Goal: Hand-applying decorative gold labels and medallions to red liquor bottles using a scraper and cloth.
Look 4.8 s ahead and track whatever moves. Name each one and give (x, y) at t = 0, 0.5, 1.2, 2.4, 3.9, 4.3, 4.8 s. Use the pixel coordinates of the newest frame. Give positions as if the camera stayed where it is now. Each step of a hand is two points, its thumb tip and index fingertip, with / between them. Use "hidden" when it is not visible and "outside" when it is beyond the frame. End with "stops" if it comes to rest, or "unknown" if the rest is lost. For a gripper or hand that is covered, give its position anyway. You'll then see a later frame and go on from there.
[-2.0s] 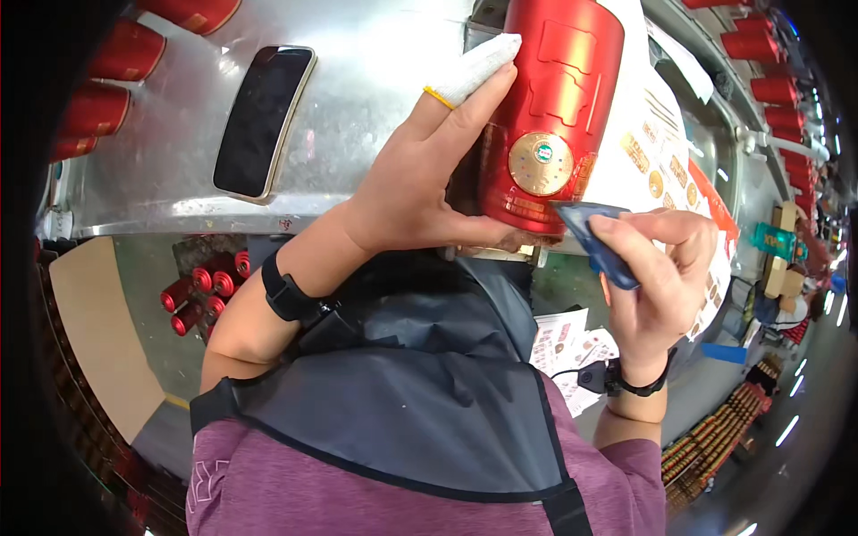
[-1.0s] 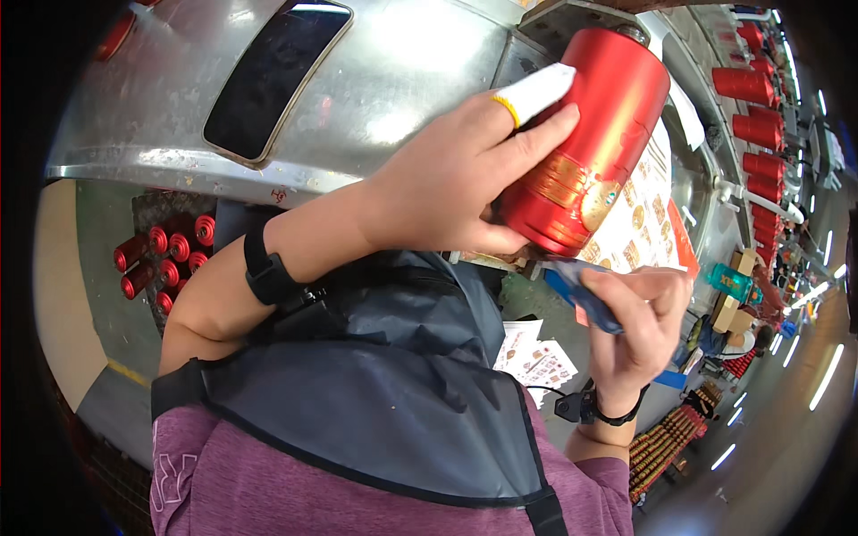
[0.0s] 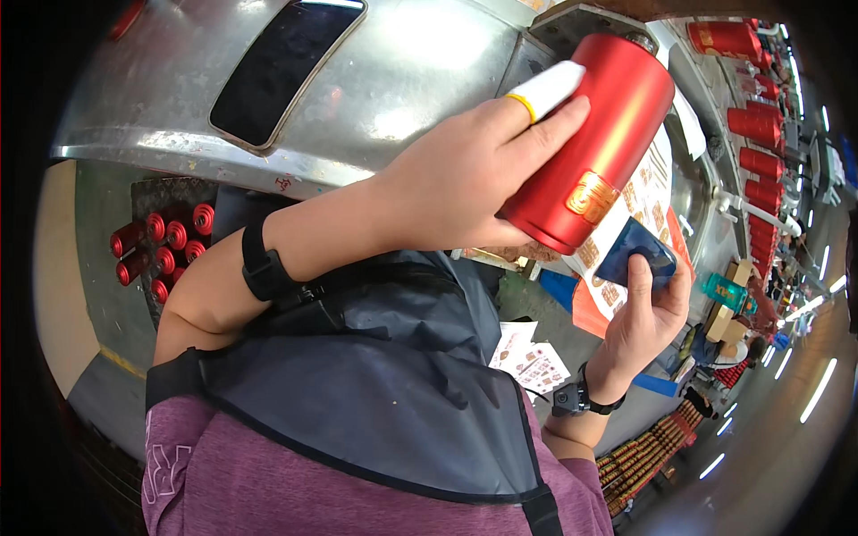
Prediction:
red liquor bottle with gold labels: (594, 139) (596, 145) (555, 103) (596, 137) (591, 142) stops
dark blue plastic scraper: (635, 255) (622, 265) hidden (566, 252) (579, 259) (590, 247) (591, 243)
left hand: (538, 244)/(585, 97) (532, 249)/(565, 91) (485, 193)/(525, 69) (509, 231)/(569, 110) (525, 244)/(567, 88) (522, 239)/(563, 85) (520, 237)/(568, 87)
right hand: (634, 257)/(654, 245) (601, 269)/(627, 246) (558, 247)/(583, 226) (586, 277)/(582, 238) (574, 273)/(587, 245) (591, 263)/(594, 226) (593, 256)/(599, 213)

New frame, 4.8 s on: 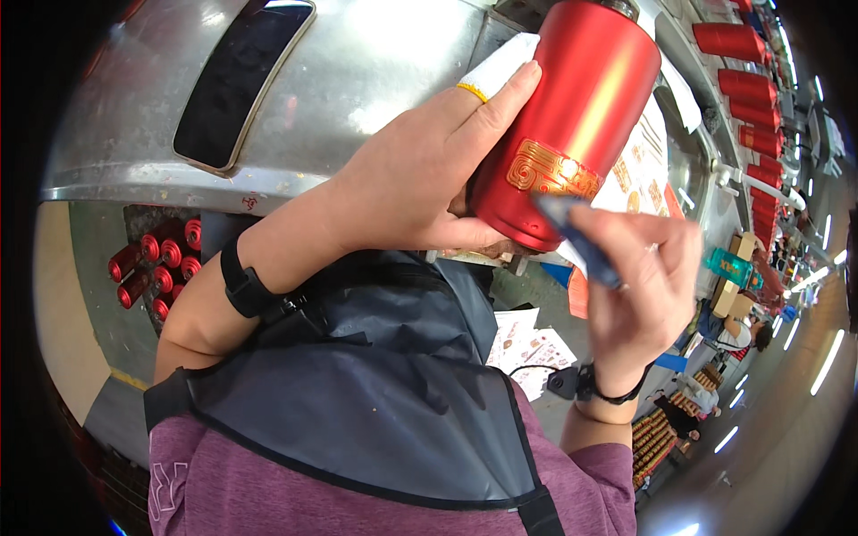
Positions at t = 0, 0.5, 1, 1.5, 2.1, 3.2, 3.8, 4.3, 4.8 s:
dark blue plastic scraper: (576, 237) (601, 216) (609, 209) (625, 226) (589, 255) (555, 237) (569, 224) (597, 257) (633, 205)
left hand: (502, 233)/(538, 65) (509, 231)/(551, 62) (504, 224)/(545, 56) (499, 227)/(538, 63) (494, 228)/(532, 63) (506, 233)/(546, 70) (503, 230)/(542, 76) (500, 235)/(549, 73) (476, 219)/(524, 70)
right hand: (582, 250)/(583, 204) (592, 234)/(599, 183) (614, 228)/(609, 180) (598, 229)/(628, 202) (580, 270)/(592, 233) (577, 254)/(569, 213) (587, 245)/(579, 197) (576, 258)/(595, 230) (605, 212)/(633, 183)

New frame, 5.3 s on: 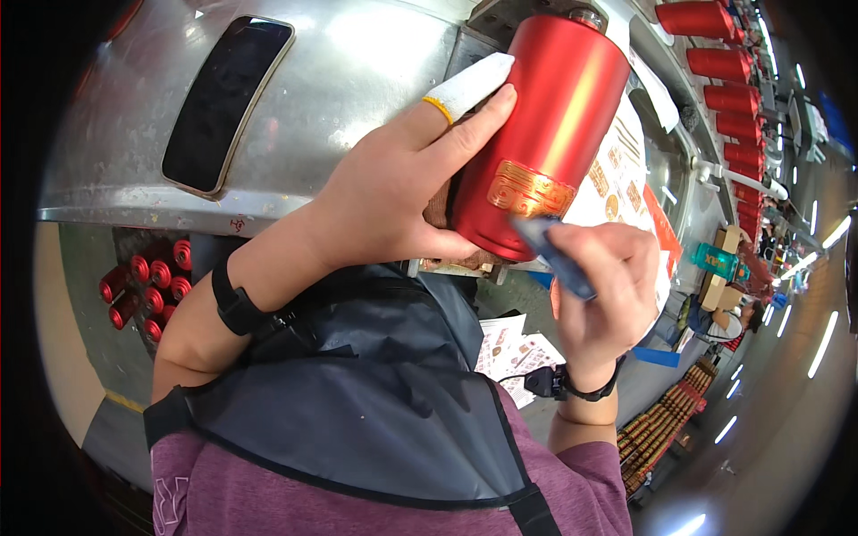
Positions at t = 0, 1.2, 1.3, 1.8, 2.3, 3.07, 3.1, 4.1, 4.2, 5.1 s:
dark blue plastic scraper: (552, 252) (563, 238) (548, 235) (526, 242) (517, 236) (537, 249) (541, 247) (591, 270) (596, 262) (514, 292)
left hand: (473, 239)/(520, 98) (477, 230)/(536, 118) (474, 230)/(534, 122) (476, 237)/(536, 126) (480, 241)/(537, 127) (461, 232)/(501, 95) (462, 232)/(501, 96) (451, 225)/(493, 95) (443, 222)/(488, 95) (479, 211)/(561, 130)
right hand: (551, 261)/(555, 227) (569, 255)/(562, 205) (566, 255)/(554, 206) (562, 246)/(539, 209) (548, 250)/(518, 209) (553, 270)/(557, 231) (549, 266)/(551, 226) (575, 268)/(609, 248) (586, 260)/(611, 237) (515, 297)/(532, 276)

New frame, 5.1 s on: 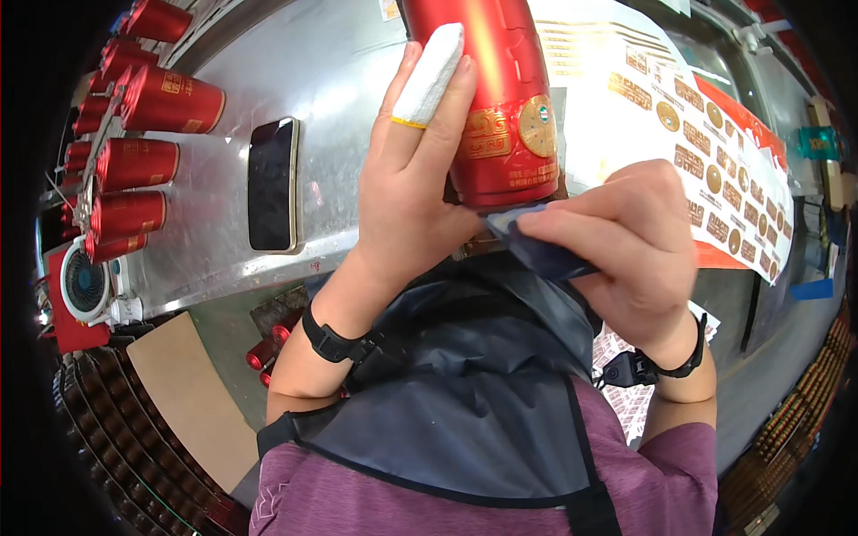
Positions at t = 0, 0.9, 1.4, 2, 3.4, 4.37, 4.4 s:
red liquor bottle with gold labels: (489, 87) (473, 94) (478, 100) (489, 91) (487, 95) (496, 97) (496, 95)
dark blue plastic scraper: (540, 243) (568, 203) (540, 208) (556, 214) (610, 187) (596, 181) (596, 177)
left hand: (505, 181)/(483, 67) (493, 194)/(423, 73) (492, 187)/(431, 72) (505, 192)/(452, 75) (493, 192)/(428, 76) (497, 192)/(436, 74) (499, 193)/(439, 75)
right hand: (557, 250)/(537, 217) (573, 210)/(570, 181) (558, 222)/(546, 187) (578, 230)/(548, 187) (593, 185)/(604, 161) (583, 190)/(586, 160) (577, 188)/(580, 158)

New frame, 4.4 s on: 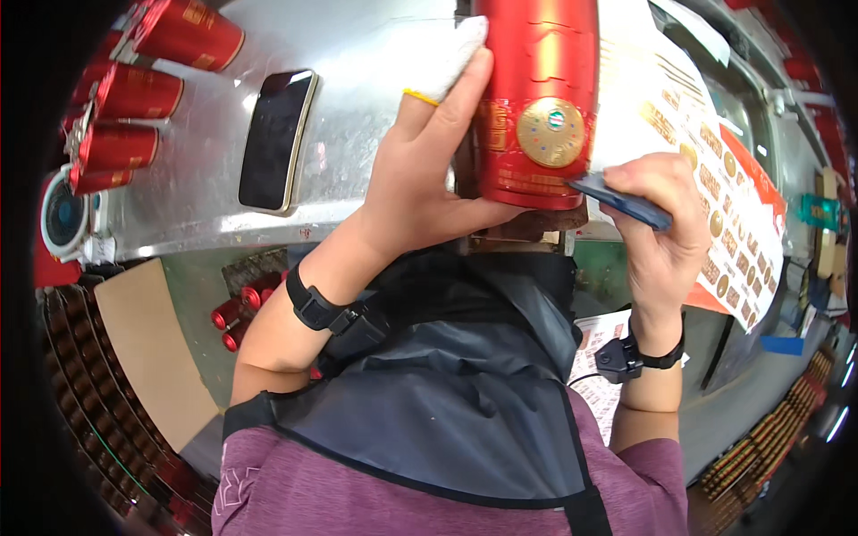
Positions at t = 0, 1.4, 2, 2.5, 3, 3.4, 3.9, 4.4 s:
red liquor bottle with gold labels: (539, 94) (535, 79) (547, 79) (532, 79) (540, 70) (542, 68) (547, 74) (546, 75)
dark blue plastic scraper: (621, 200) (592, 215) (650, 221) (627, 217) (605, 159) (579, 210) (598, 196) (620, 147)
left hand: (513, 192)/(490, 59) (535, 193)/(507, 59) (536, 187)/(493, 42) (534, 200)/(482, 42) (521, 210)/(499, 68) (509, 217)/(512, 87) (539, 194)/(497, 61) (519, 195)/(497, 75)
right hand: (599, 206)/(610, 178) (585, 221)/(592, 188) (617, 221)/(628, 196) (619, 216)/(619, 183) (594, 165)/(580, 124) (598, 206)/(570, 189) (603, 186)/(581, 157) (622, 153)/(594, 113)

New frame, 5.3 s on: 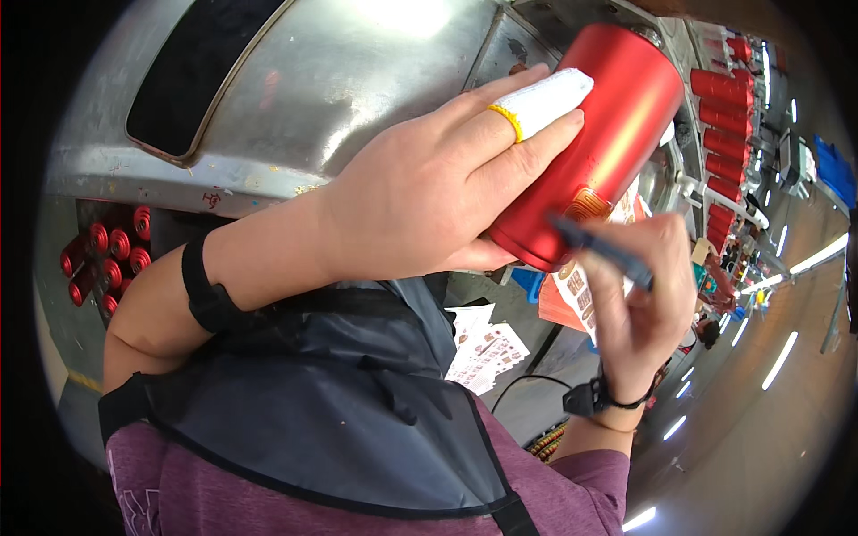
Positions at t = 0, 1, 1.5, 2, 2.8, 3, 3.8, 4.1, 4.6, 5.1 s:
red liquor bottle with gold labels: (595, 143) (568, 134) (569, 134) (581, 125) (577, 132) (565, 126) (596, 147) (597, 138) (601, 139) (590, 142)
dark blue plastic scraper: (603, 249) (635, 251) (557, 270) (530, 265) (572, 263) (569, 256) (572, 264) (558, 251) (554, 268) (603, 243)
left hand: (493, 251)/(588, 128) (463, 219)/(523, 97) (454, 238)/(535, 202) (484, 219)/(566, 204) (467, 246)/(612, 90) (455, 245)/(590, 65) (505, 264)/(617, 47) (502, 267)/(600, 54) (505, 249)/(620, 62) (498, 252)/(610, 43)
right hand: (571, 254)/(592, 226) (616, 250)/(637, 233) (544, 277)/(565, 254) (525, 271)/(542, 243) (568, 276)/(599, 258) (566, 276)/(599, 254) (560, 281)/(586, 256) (552, 271)/(570, 238) (558, 290)/(566, 249) (600, 239)/(620, 225)

